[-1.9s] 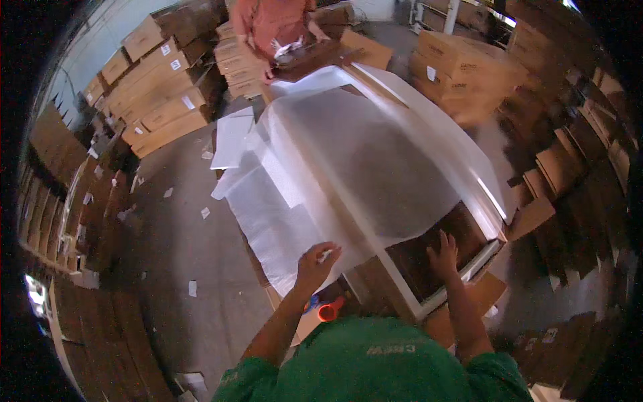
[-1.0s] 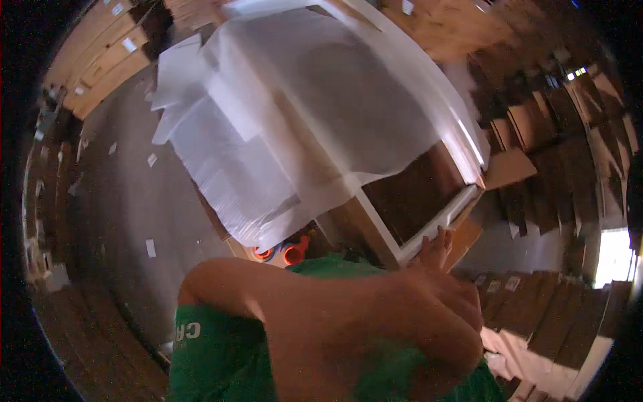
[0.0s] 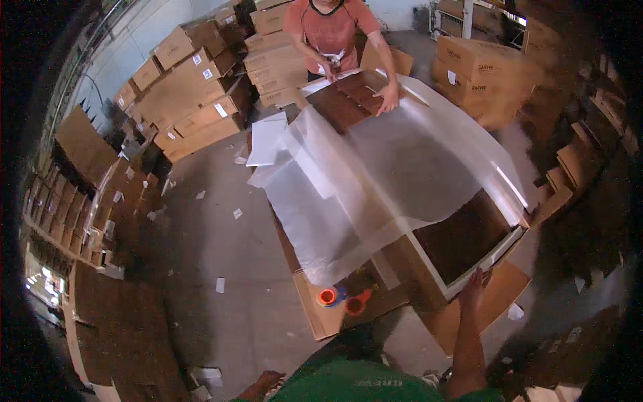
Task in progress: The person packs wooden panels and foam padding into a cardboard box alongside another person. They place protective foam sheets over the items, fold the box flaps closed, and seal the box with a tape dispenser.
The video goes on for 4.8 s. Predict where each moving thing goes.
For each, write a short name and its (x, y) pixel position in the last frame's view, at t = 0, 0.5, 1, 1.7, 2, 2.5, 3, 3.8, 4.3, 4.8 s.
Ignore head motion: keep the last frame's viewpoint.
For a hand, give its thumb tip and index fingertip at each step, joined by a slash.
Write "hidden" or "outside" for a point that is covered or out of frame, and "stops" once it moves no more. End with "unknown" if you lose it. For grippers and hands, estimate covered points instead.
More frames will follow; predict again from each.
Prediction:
white rectangular foam board: (267, 139) (267, 139) (267, 139) (267, 139) (267, 139) (275, 141) (257, 122) (326, 138) (450, 220) (456, 219)
left hand: (280, 370)/(282, 372) (280, 333)/(279, 334) (227, 288)/(224, 287) (230, 278)/(234, 277) (235, 226)/(237, 228) (263, 169)/(262, 175) (254, 154)/(258, 159) (257, 168)/(258, 169) (269, 190)/(268, 192) (253, 208)/(254, 208)
right hand: (472, 278)/(478, 269) (450, 329)/(459, 323) (328, 316)/(333, 305) (345, 260)/(353, 254) (362, 175)/(376, 170) (357, 158)/(368, 155) (268, 150)/(273, 143) (335, 223)/(345, 224) (454, 283)/(463, 287) (450, 262)/(469, 264)

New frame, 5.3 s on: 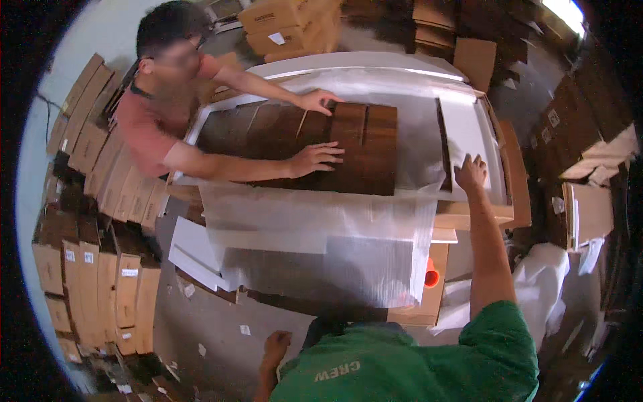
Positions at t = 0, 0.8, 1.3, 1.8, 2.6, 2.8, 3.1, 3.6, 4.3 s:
slotted dark wooden panel: (364, 149) (362, 151) (354, 151) (431, 153) (427, 153) (433, 156) (421, 151) stops
left hand: (290, 335)/(287, 335) (290, 324)/(291, 324) (286, 261)/(284, 262) (354, 190)/(347, 182) (349, 189)/(342, 186) (420, 199)/(424, 175) (414, 203)/(417, 173) (412, 202)/(415, 182) (411, 204)/(411, 179)
right hand: (456, 169)/(468, 155) (375, 176)/(393, 157) (378, 156)/(382, 161) (463, 160)/(468, 166) (445, 169)/(447, 168) (458, 173)/(460, 164) (450, 171)/(453, 158) (449, 174)/(451, 164) (434, 177)/(441, 159)

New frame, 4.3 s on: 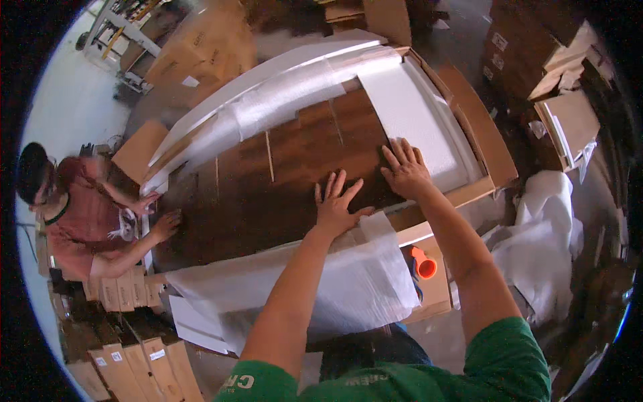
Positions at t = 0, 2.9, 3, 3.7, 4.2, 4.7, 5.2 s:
long white foam strip: hidden (366, 259) (374, 260) outside (246, 84) (242, 141) (242, 134)
left hand: (370, 212)/(359, 183) (235, 322)/(227, 323) (238, 316)/(228, 317) (254, 243)/(243, 235) (262, 241)/(260, 244) (265, 235)/(260, 235) (258, 239)/(251, 238)
right hand: (387, 169)/(387, 146) (502, 245)/(502, 236) (520, 249)/(521, 241) (464, 298)/(474, 272) (525, 122)/(517, 99) (364, 90)/(343, 80) (328, 111)/(316, 101)

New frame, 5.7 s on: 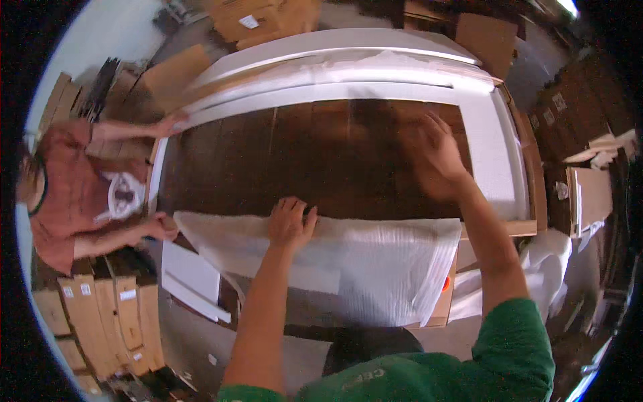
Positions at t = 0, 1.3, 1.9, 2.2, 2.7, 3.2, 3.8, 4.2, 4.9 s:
translucent foam wrap sheet: (327, 251) (332, 236) (305, 159) (305, 159) (305, 159) (305, 159) (305, 159) (305, 159) (318, 155)
framed wooden door panel: hidden (313, 301) (340, 280) (335, 284) (347, 297) (351, 284) (370, 119) (375, 119) (313, 331)
framed wooden door panel: hidden hidden hidden hidden (333, 314) (344, 251) (358, 153) (365, 163) (313, 299)
left hand: (314, 210)/(305, 206) (276, 310)/(268, 305) (290, 311)/(290, 313) (302, 307)/(301, 307) (303, 309)/(293, 298) (280, 316)/(275, 302) (298, 156)/(296, 154) (279, 159)/(289, 151) (252, 338)/(255, 321)
right hand: (424, 137)/(423, 119) (465, 284)/(455, 267) (442, 277)/(442, 273) (424, 275)/(425, 273) (428, 296)/(432, 289) (472, 280)/(468, 270) (451, 122)/(454, 138) (473, 149)/(470, 147) (441, 98)/(436, 104)

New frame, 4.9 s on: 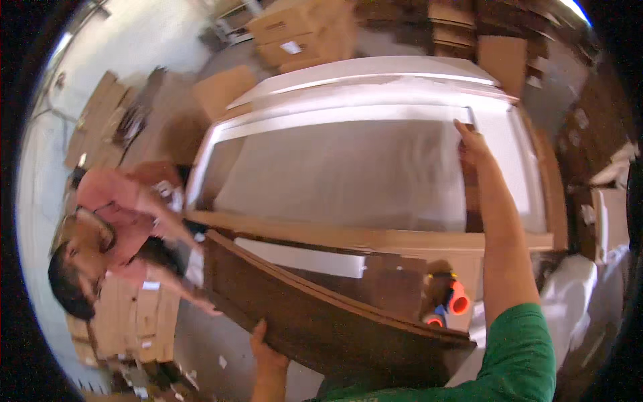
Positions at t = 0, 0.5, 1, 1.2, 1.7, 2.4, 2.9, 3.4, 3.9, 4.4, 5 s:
translucent foam wrap sheet: (347, 171) (359, 229) (348, 255) (347, 264) stops
framed wooden door panel: (321, 327) (278, 365) (268, 367) (281, 356) (444, 203) (407, 128) (423, 126) (444, 134) (444, 188) (460, 180) (444, 184)
framed wooden door panel: (327, 296) (291, 331) (280, 331) (295, 318) (395, 217) (400, 146) (421, 139) (434, 147) (431, 130) (435, 130) (438, 122)
left hand: (261, 323)/(268, 310) (233, 361)/(242, 340) (210, 356)/(219, 331) (214, 350)/(223, 323) (334, 161)/(341, 153) (356, 129)/(362, 136) (393, 125)/(400, 144) (356, 132)/(343, 131) (345, 168)/(334, 165) (359, 133)/(343, 122) (355, 173)/(339, 157)
right hand: (457, 118)/(455, 125) (424, 323)/(412, 310) (369, 332)/(353, 348) (420, 296)/(408, 275) (524, 240)/(514, 233) (476, 126)/(474, 136) (501, 122)/(504, 131) (510, 148)/(518, 142) (519, 208)/(526, 198) (504, 209)/(517, 196) (492, 227)/(515, 193)

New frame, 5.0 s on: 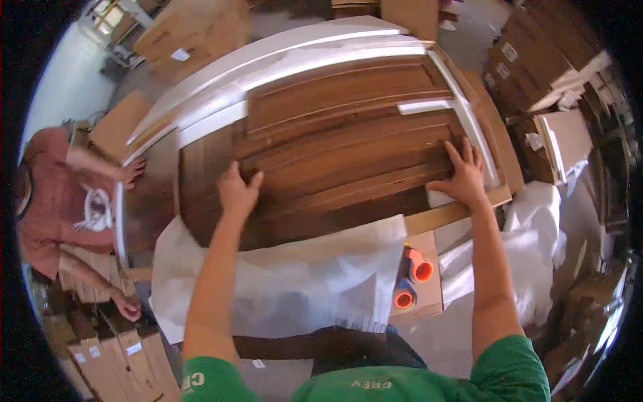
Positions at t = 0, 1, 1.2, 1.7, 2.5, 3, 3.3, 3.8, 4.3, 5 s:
translucent foam wrap sheet: (286, 281) (286, 281) (286, 281) (286, 281) (286, 281) (219, 157) (276, 173) (286, 246) (266, 254) (266, 280)
framed wooden door panel: (354, 166) (316, 264) stops
medium white foam strip: (189, 346) (189, 346) (189, 346) (189, 346) (189, 346) (189, 346) (189, 346) (189, 346) (189, 346) (340, 143)
left hand: (257, 175)/(235, 163) (284, 336)/(279, 331) (320, 387)/(314, 383) (290, 357)/(284, 351) (180, 317)/(183, 313) (220, 301)/(215, 269) (199, 351)/(187, 338) (295, 255)/(300, 234) (295, 346)/(291, 338) (181, 298)/(175, 290)
right hand: (431, 188)/(450, 144) (447, 173)/(452, 167) (447, 168)/(452, 162) (384, 262)/(403, 240) (393, 286)/(393, 270) (285, 171)/(282, 172) (406, 301)/(404, 295) (440, 270)/(444, 261) (338, 193)/(334, 175) (334, 155)/(338, 132)

